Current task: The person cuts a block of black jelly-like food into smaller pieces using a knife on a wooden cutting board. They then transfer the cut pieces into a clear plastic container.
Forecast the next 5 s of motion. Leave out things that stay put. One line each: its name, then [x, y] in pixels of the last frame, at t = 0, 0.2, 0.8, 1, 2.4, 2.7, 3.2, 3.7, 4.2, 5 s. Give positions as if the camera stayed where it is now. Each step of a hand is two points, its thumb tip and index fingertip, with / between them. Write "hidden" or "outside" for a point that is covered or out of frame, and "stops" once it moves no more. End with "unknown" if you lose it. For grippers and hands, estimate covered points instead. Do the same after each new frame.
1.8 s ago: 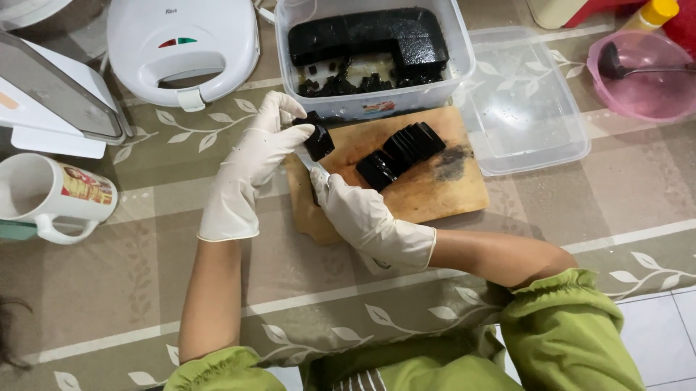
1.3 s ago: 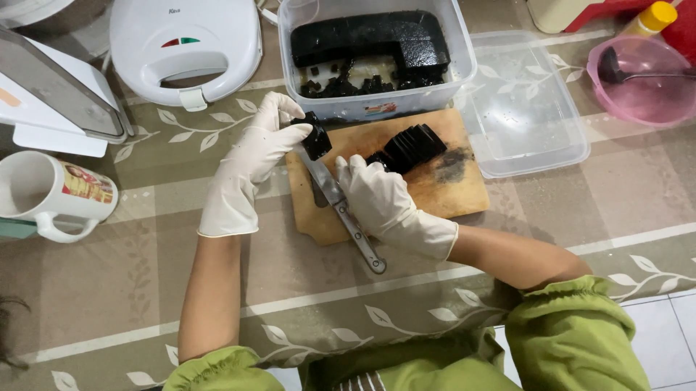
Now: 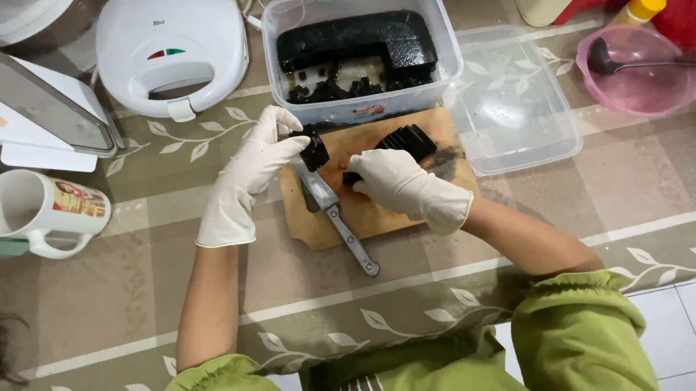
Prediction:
clear plastic lid: [511, 101] [511, 101] [502, 107] [506, 105] [527, 138] stops
black jelly slice: [313, 150] [318, 153] [338, 161] [338, 161] [329, 156] [327, 156] [327, 155] [339, 157] [477, 114] hidden
black jelly slice: [352, 178] [365, 174] [365, 174] [365, 174] [357, 173] [354, 170] [350, 173] [384, 158] [500, 81] [499, 83]
left hand: [308, 140]/[297, 126] [313, 143]/[302, 129] [333, 151]/[326, 142] [334, 151]/[326, 143] [324, 146]/[317, 132] [323, 148]/[316, 130] [324, 146]/[315, 130] [335, 148]/[326, 134] [473, 105]/[494, 97] [462, 88]/[467, 81]
right hand: [359, 187]/[356, 170] [368, 164]/[365, 152] [485, 41]/[469, 23] [466, 40]/[480, 24] [367, 176]/[364, 153] [362, 183]/[365, 153] [355, 185]/[359, 167] [392, 165]/[393, 154] [497, 79]/[504, 87] [492, 81]/[505, 91]

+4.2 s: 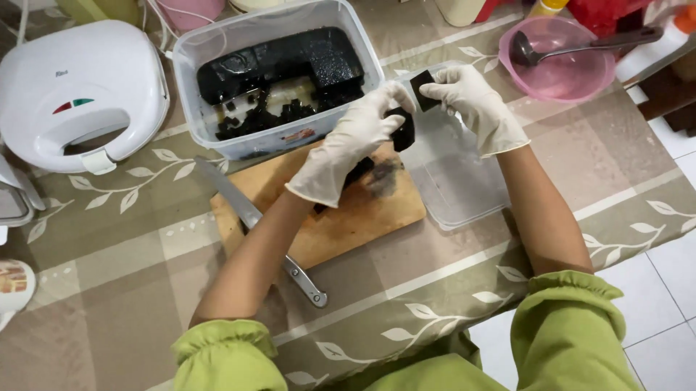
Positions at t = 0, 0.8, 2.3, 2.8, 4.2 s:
black jelly slice: [401, 129] hidden [389, 106] stops
black jelly slice: [425, 90] [426, 91] [406, 102] stops
black jelly slice: hidden hidden hidden [320, 180] [340, 158]
left hand: [394, 122]/[412, 112] [396, 98]/[400, 91] [310, 174]/[302, 154] [316, 203]/[300, 180] [308, 195]/[299, 190]
right hand: [421, 89]/[428, 96] [418, 90]/[432, 99] [354, 165]/[352, 155] [326, 194]/[322, 173] [351, 154]/[353, 154]

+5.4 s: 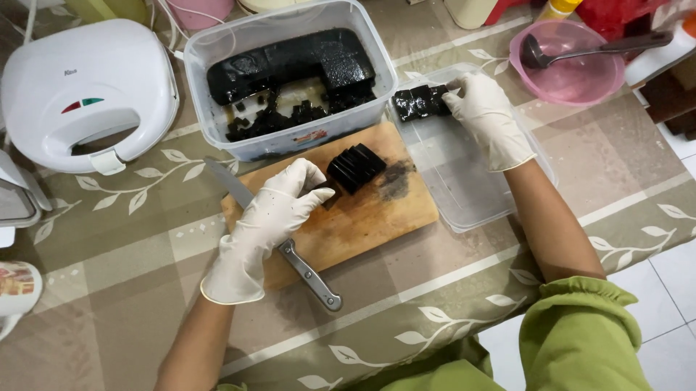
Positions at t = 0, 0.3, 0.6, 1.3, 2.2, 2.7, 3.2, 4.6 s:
black jelly slice: [327, 193] [336, 187] [344, 190] [390, 161] [462, 91] [458, 93] [456, 91] [452, 94]
left hand: [328, 191]/[321, 191] [335, 188]/[332, 180] [342, 189]/[339, 182] [352, 163]/[356, 149] [337, 185]/[336, 163] [332, 184]/[337, 163] [329, 183]/[335, 164] [335, 181]/[331, 168]
right hand: [446, 96]/[448, 89] [395, 129]/[386, 117] [344, 213]/[334, 176] [390, 155]/[388, 157] [465, 89]/[467, 93] [450, 115]/[454, 78] [450, 97]/[462, 74] [357, 196]/[349, 171]

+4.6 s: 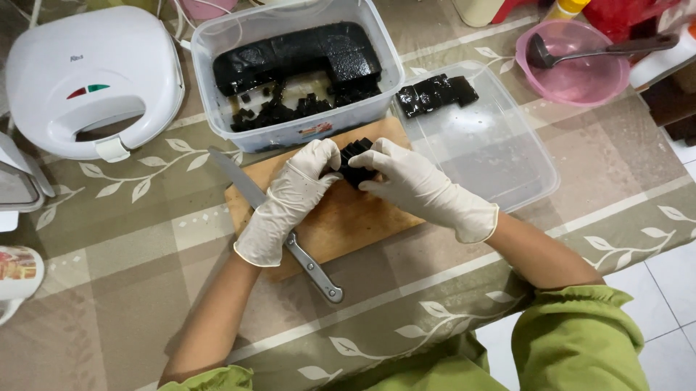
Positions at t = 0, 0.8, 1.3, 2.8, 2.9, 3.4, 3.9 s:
black jelly slice: [356, 168] [374, 151] [476, 66] [478, 85] stops
black jelly slice: hidden hidden hidden [340, 160] [341, 161] [353, 164] [368, 174]
left hand: [340, 174]/[337, 161] [354, 163]/[352, 154] [339, 167]/[342, 157] [351, 158]/[340, 157] [352, 158]/[341, 156] [362, 171]/[358, 156] [371, 171]/[361, 156]
right hand: [362, 189]/[355, 165] [373, 146]/[369, 146] [474, 54]/[469, 60] [470, 107]/[469, 70] [469, 103]/[468, 71] [400, 146]/[393, 109] [373, 189]/[359, 161]

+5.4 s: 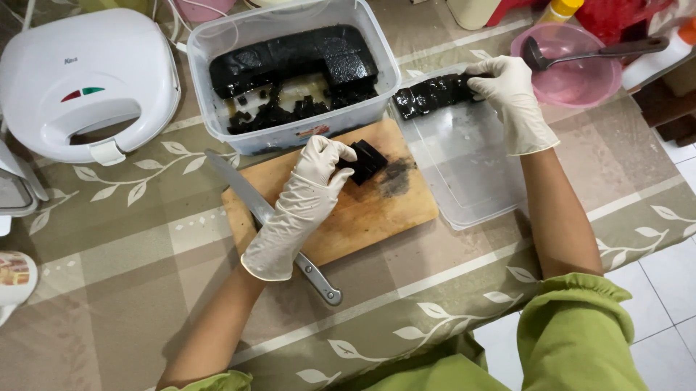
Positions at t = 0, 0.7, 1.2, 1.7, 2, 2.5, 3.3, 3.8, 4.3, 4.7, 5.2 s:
black jelly slice: hidden hidden hidden hidden [366, 163] [362, 165] [358, 161] [414, 92] [460, 81] [451, 84] hidden
black jelly slice: hidden hidden hidden hidden hidden [337, 165] [325, 156] [329, 157] [360, 157] [414, 136] [440, 101]
left hand: [347, 171]/[353, 158] [344, 172]/[349, 155] [346, 175]/[346, 146] [347, 179]/[346, 166] [344, 181]/[345, 170] [335, 170]/[336, 162] [329, 159]/[326, 147] [336, 158]/[331, 146] [368, 161]/[363, 155] [420, 136]/[409, 125] [444, 104]/[432, 87]
right hand: [468, 82]/[467, 70] [468, 91]/[466, 77] [463, 76]/[463, 68] [373, 169]/[375, 154] [365, 175]/[359, 148] [357, 174]/[358, 155] [363, 156]/[359, 152] [429, 85]/[425, 85] [463, 72]/[466, 82] [458, 84]/[462, 86] [458, 87]/[460, 81]

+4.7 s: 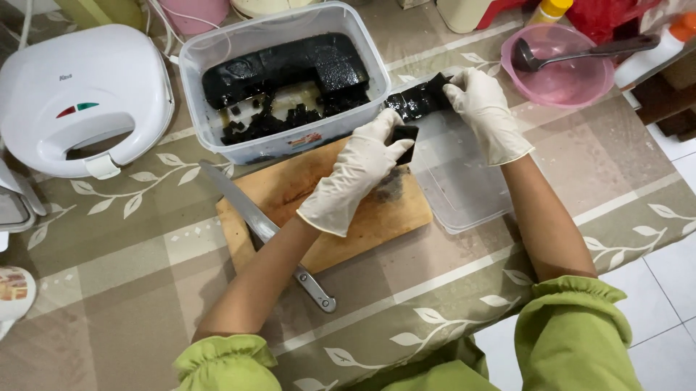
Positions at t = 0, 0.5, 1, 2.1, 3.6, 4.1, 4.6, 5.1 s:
black jelly slice: [439, 90] hidden hidden [456, 92] hidden hidden hidden hidden
black jelly slice: [403, 142] [430, 106] [433, 101] [425, 121] stops
black jelly slice: [354, 163] [354, 163] [354, 163] [356, 169] [451, 92] [446, 100] [443, 105] [432, 127]
black jelly slice: hidden hidden hidden hidden [362, 166] [368, 165] [363, 168] [295, 194]
left hand: [409, 143]/[398, 132] [434, 110]/[422, 93] [425, 93]/[414, 81] [342, 165]/[335, 151] [364, 165]/[349, 140] [373, 170]/[351, 144] [372, 170]/[361, 156] [298, 197]/[294, 185]
right hand: [448, 89]/[452, 91] [448, 92]/[450, 85] [435, 96]/[441, 83] [372, 173]/[370, 156] [451, 92]/[454, 91] [438, 99]/[443, 92] [442, 93]/[448, 77] [341, 176]/[337, 160]

